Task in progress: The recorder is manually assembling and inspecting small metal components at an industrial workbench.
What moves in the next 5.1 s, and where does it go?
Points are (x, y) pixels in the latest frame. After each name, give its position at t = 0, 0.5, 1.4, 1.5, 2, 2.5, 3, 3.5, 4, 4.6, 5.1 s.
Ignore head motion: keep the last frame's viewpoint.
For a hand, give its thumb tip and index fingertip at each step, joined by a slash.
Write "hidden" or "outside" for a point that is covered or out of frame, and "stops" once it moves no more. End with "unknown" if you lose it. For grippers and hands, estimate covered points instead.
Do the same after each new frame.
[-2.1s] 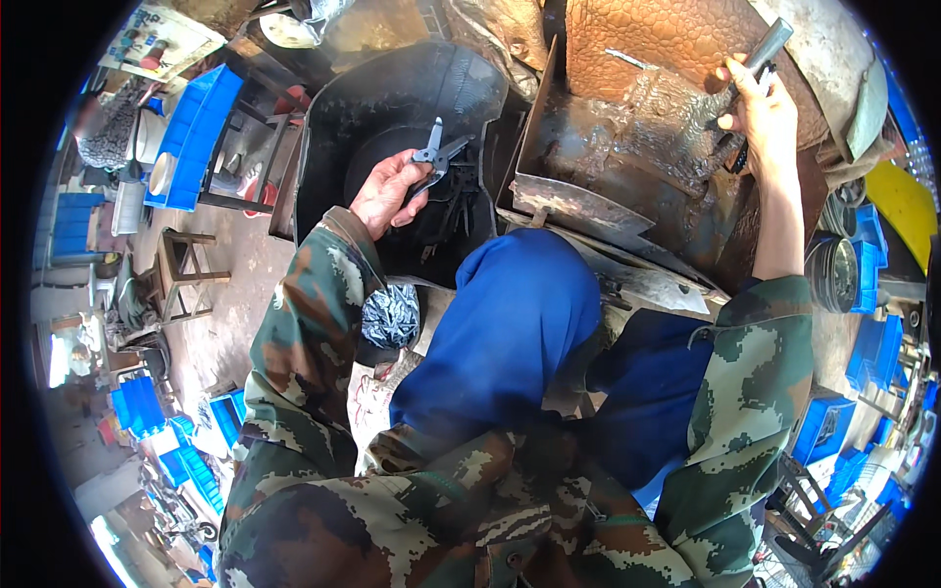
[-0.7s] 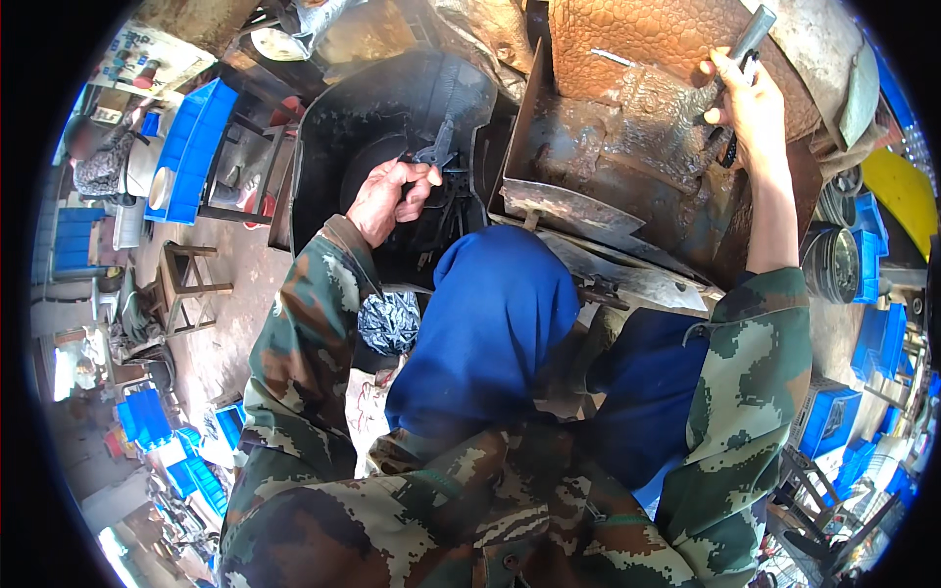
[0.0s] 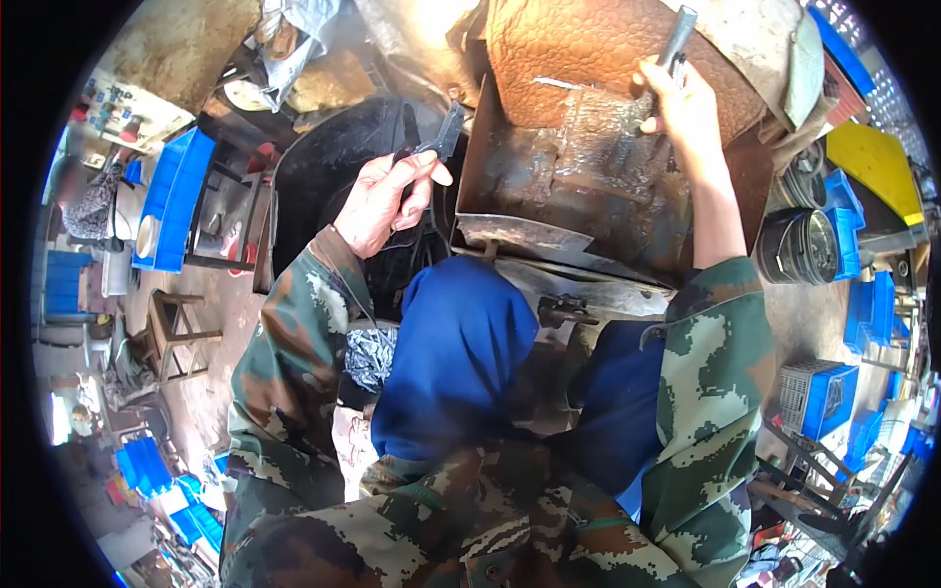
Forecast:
pivoting jig with steel lever handle: (663, 68) (665, 65) (669, 65) (657, 61) (666, 76) (672, 74) (670, 70) (647, 185) (607, 316) (617, 312) (617, 312)
bunch of dark metal plier blanks: (429, 144) (626, 20) (622, 92) (615, 89) (664, 81) (654, 75) (649, 66) (574, 47) (586, 151) (636, 109) (592, 109)
bunch of serrated metal plier halves: (678, 71) (675, 80) (678, 90) (670, 83) hidden hidden hidden (678, 182) (631, 268) (703, 190) (698, 196)
left hand: (425, 156)/(443, 180) (628, 46)/(641, 65) (628, 109)/(624, 121) (618, 106)/(616, 120) (661, 103)/(658, 113) (657, 91)/(653, 101) (660, 84)/(659, 95) (600, 73)/(588, 93) (568, 160)/(557, 156) (636, 136)/(636, 151) (584, 128)/(591, 138)
right hand: (644, 65)/(645, 74) (645, 71)/(645, 74) (647, 74)/(651, 74) (638, 70)/(641, 69) (665, 74)/(662, 64) (680, 74)/(679, 66) (677, 75)/(676, 72) (635, 193)/(636, 170) (627, 283)/(607, 263) (677, 150)/(667, 142) (697, 146)/(684, 155)

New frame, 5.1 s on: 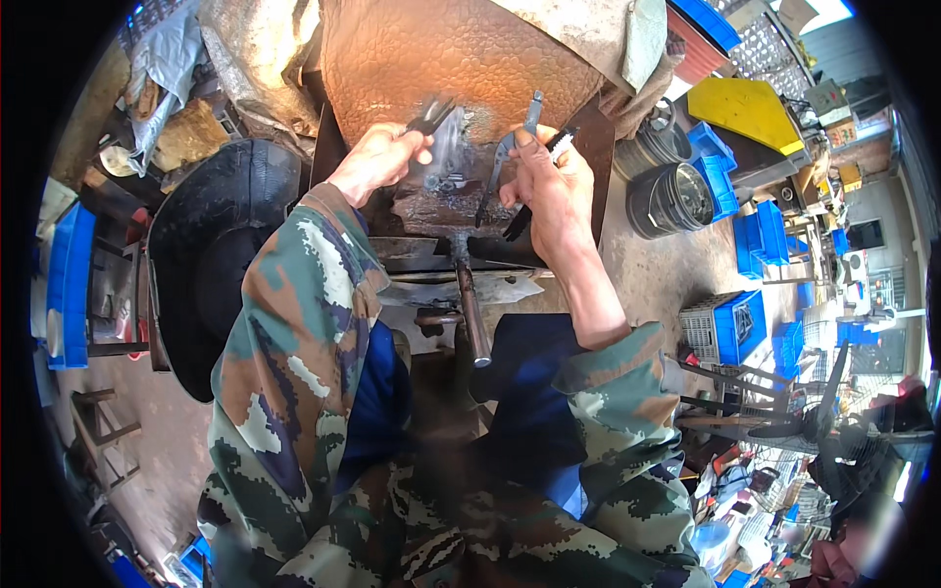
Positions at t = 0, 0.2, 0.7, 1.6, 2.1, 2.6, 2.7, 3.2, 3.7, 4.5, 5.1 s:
pivoting jig with steel lever handle: (469, 298) (469, 298) (469, 298) (469, 298) (477, 282) (488, 94) (487, 76) (472, 62) (489, 63) stops
bunch of dark metal plier blanks: (428, 119) (430, 142) (430, 153) (405, 139) (404, 117) (407, 86) (406, 94) (405, 96) (421, 108) (403, 100) (409, 100)
bunch of serrated metal plier halves: (532, 176) (538, 179) (544, 189) (513, 224) (494, 281) (510, 128) (506, 115) (493, 107) (506, 110) stops
left hand: (421, 138)/(430, 146) (416, 157)/(422, 165) (410, 176)/(417, 177) (379, 148)/(379, 152) (393, 135)/(389, 130) (396, 109)/(390, 106) (400, 112)/(393, 109) (411, 113)/(408, 121) (420, 129)/(421, 120) (407, 119)/(404, 114) (414, 123)/(412, 118)
right hand: (523, 131)/(514, 142) (524, 136)/(516, 140) (536, 146)/(521, 153) (482, 231)/(475, 228) (483, 288)/(462, 261) (470, 95)/(477, 94) (472, 80)/(478, 79) (469, 65)/(472, 67) stops

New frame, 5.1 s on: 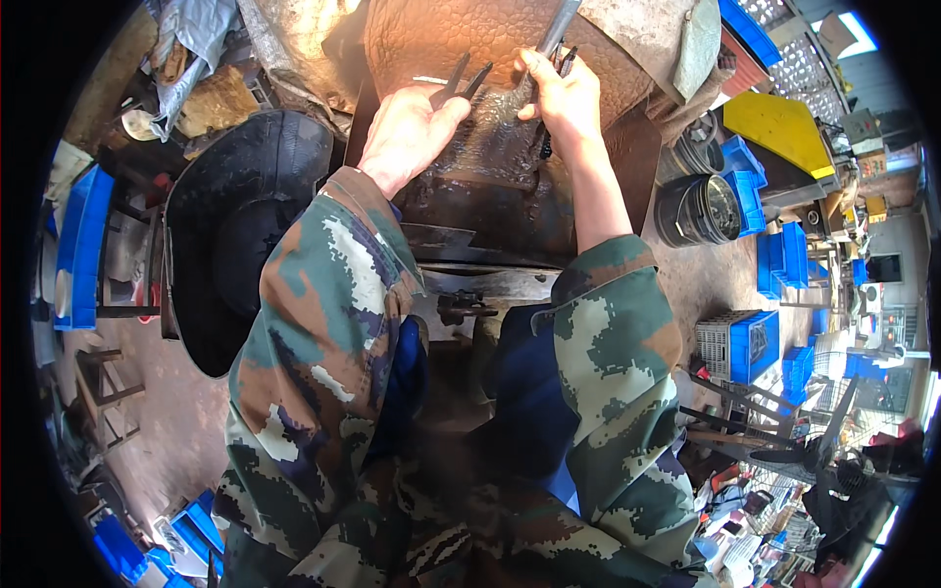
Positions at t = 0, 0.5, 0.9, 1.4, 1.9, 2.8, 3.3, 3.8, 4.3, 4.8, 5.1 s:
pivoting jig with steel lever handle: (541, 57) (542, 58) (541, 58) (538, 53) (545, 50) (533, 62) (529, 61) (527, 64) (544, 65) (554, 69) (561, 65)
bunch of dark metal plier blanks: (457, 84) (463, 88) (460, 87) (466, 102) (508, 89) hidden hidden hidden (541, 14) (543, 60) (557, 60)
bunch of serrated metal plier halves: (553, 100) (554, 99) (550, 102) (545, 103) (554, 102) (542, 66) (537, 64) (537, 66) hidden hidden hidden
left hand: (462, 108)/(458, 102) (468, 108)/(466, 111) (469, 104)/(468, 119) (470, 118)/(462, 122) (505, 108)/(507, 118) (546, 561)/(561, 563) (535, 565)/(550, 567) (503, 482)/(525, 475) (550, 60)/(548, 69) (543, 81)/(544, 88) (553, 84)/(556, 83)
right hand: (525, 54)/(527, 62) (525, 54)/(525, 59) (525, 55)/(526, 61) (525, 54)/(525, 60) (520, 54)/(522, 67) (511, 55)/(518, 68) (508, 56)/(512, 65) (504, 53)/(513, 57) (542, 55)/(540, 56) (563, 73)/(558, 52) (574, 82)/(563, 51)

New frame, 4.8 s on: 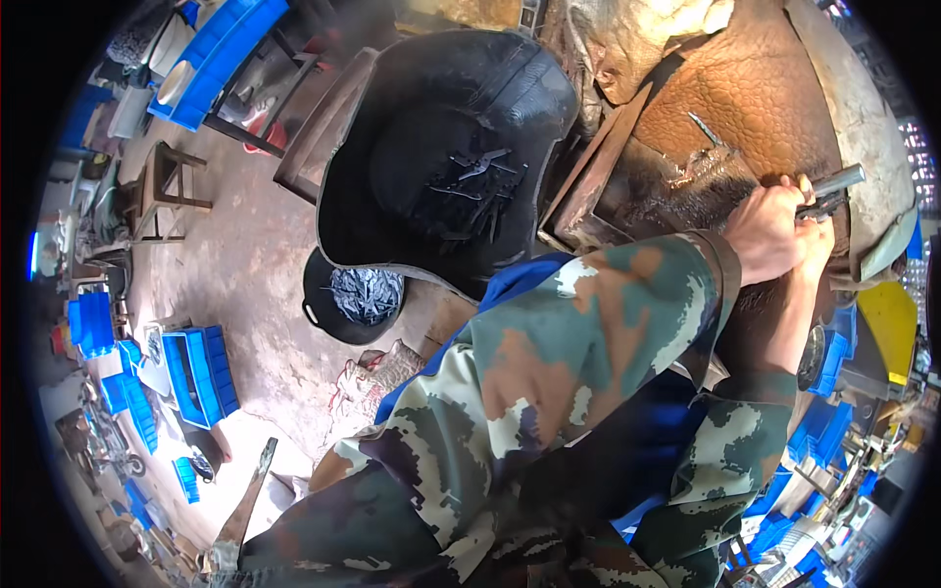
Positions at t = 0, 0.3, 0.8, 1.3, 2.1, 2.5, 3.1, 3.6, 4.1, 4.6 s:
pivoting jig with steel lever handle: (797, 194) (803, 196) (808, 194) (806, 196) (772, 316) (681, 377) (689, 371) stops
bunch of dark metal plier blanks: (818, 207) (824, 214) (824, 206) (820, 196) (811, 189) (754, 189) (716, 190) (774, 210) (717, 176) (702, 182)
bunch of serrated metal plier halves: hidden hidden hidden hidden hidden (693, 347) (770, 298) (778, 296) (779, 301) (786, 322)
left hand: (810, 227)/(801, 225) (813, 233)/(808, 226) (809, 223)/(804, 223) (811, 214)/(808, 213) (799, 208)/(780, 210) (742, 198)/(722, 192) (702, 192)/(691, 193) (769, 234)/(758, 242) (702, 183)/(700, 190) (686, 187)/(680, 198)
right hand: (798, 200)/(803, 177) (801, 214)/(807, 181) (805, 210)/(807, 181) (807, 200)/(804, 182) (743, 296)/(750, 281) (686, 354)/(684, 323) (780, 261)/(770, 253) (789, 255)/(782, 245) (793, 265)/(786, 254) (826, 300)/(813, 271)

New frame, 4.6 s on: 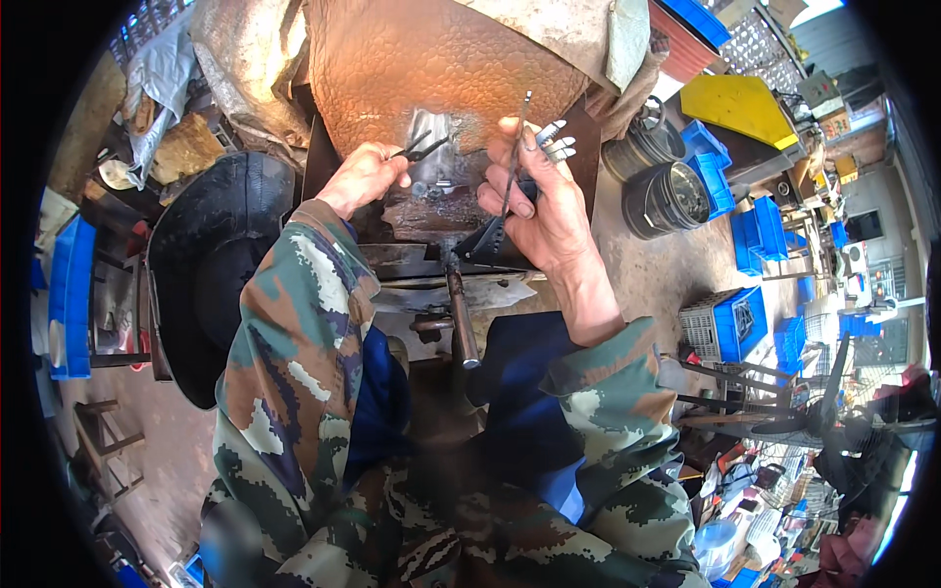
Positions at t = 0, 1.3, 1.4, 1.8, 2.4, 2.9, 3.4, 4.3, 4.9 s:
bunch of dark metal plier blanks: (418, 148) (432, 167) (430, 168) (423, 165) (420, 173) (469, 130) (487, 171) (527, 272) (507, 262)
bunch of serrated metal plier halves: (520, 188) (536, 192) (532, 196) (543, 209) (533, 209) (572, 227) (595, 282) (602, 341) (587, 379)
left hand: (407, 164)/(410, 175) (421, 181)/(428, 181) (411, 181)/(420, 181) (403, 177)/(413, 180) (404, 180)/(415, 175) (478, 152)/(501, 155) (521, 238)/(536, 273) (582, 311)/(596, 309) (552, 314)/(563, 311)
right hand: (540, 135)/(509, 127) (564, 141)/(538, 141) (554, 143)/(528, 144) (563, 157)/(541, 158) (555, 154)/(526, 154) (568, 191)/(555, 174) (654, 248)/(645, 216) (557, 358)/(558, 328) (562, 404)/(567, 354)

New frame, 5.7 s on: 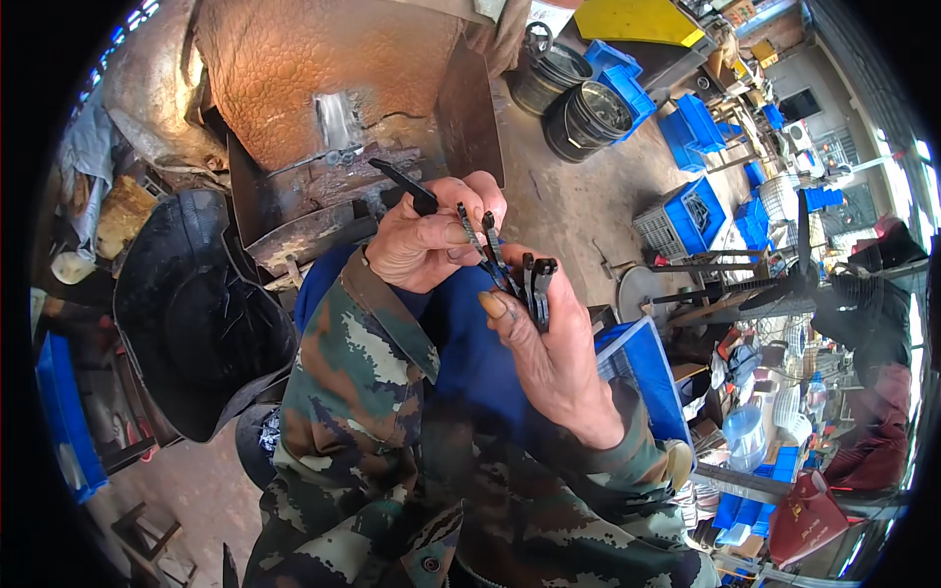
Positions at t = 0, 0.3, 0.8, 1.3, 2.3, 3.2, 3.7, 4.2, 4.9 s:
bunch of dark metal plier blanks: (409, 188) (424, 186) (448, 204) (469, 231) (361, 143) (317, 143) (313, 156) (306, 164) (299, 167)
bunch of serrated metal plier halves: (515, 272) (528, 267) (528, 271) (546, 324) (677, 471) (652, 473) (680, 461) (630, 459) (605, 464)
left hand: (464, 228)/(468, 222) (478, 234)/(484, 213) (506, 250)/(533, 231) (519, 287)/(534, 271) (365, 164)/(370, 161) (324, 170)/(330, 169) (324, 176)/(331, 177) (319, 184)/(325, 184) (311, 187)/(319, 187)
right hand: (486, 302)/(506, 250) (505, 299)/(494, 259) (496, 316)/(481, 296) (544, 365)/(515, 337) (680, 478)/(681, 487) (656, 478)/(658, 477) (674, 475)/(668, 479) (626, 458)/(623, 464) (611, 459)/(613, 462)

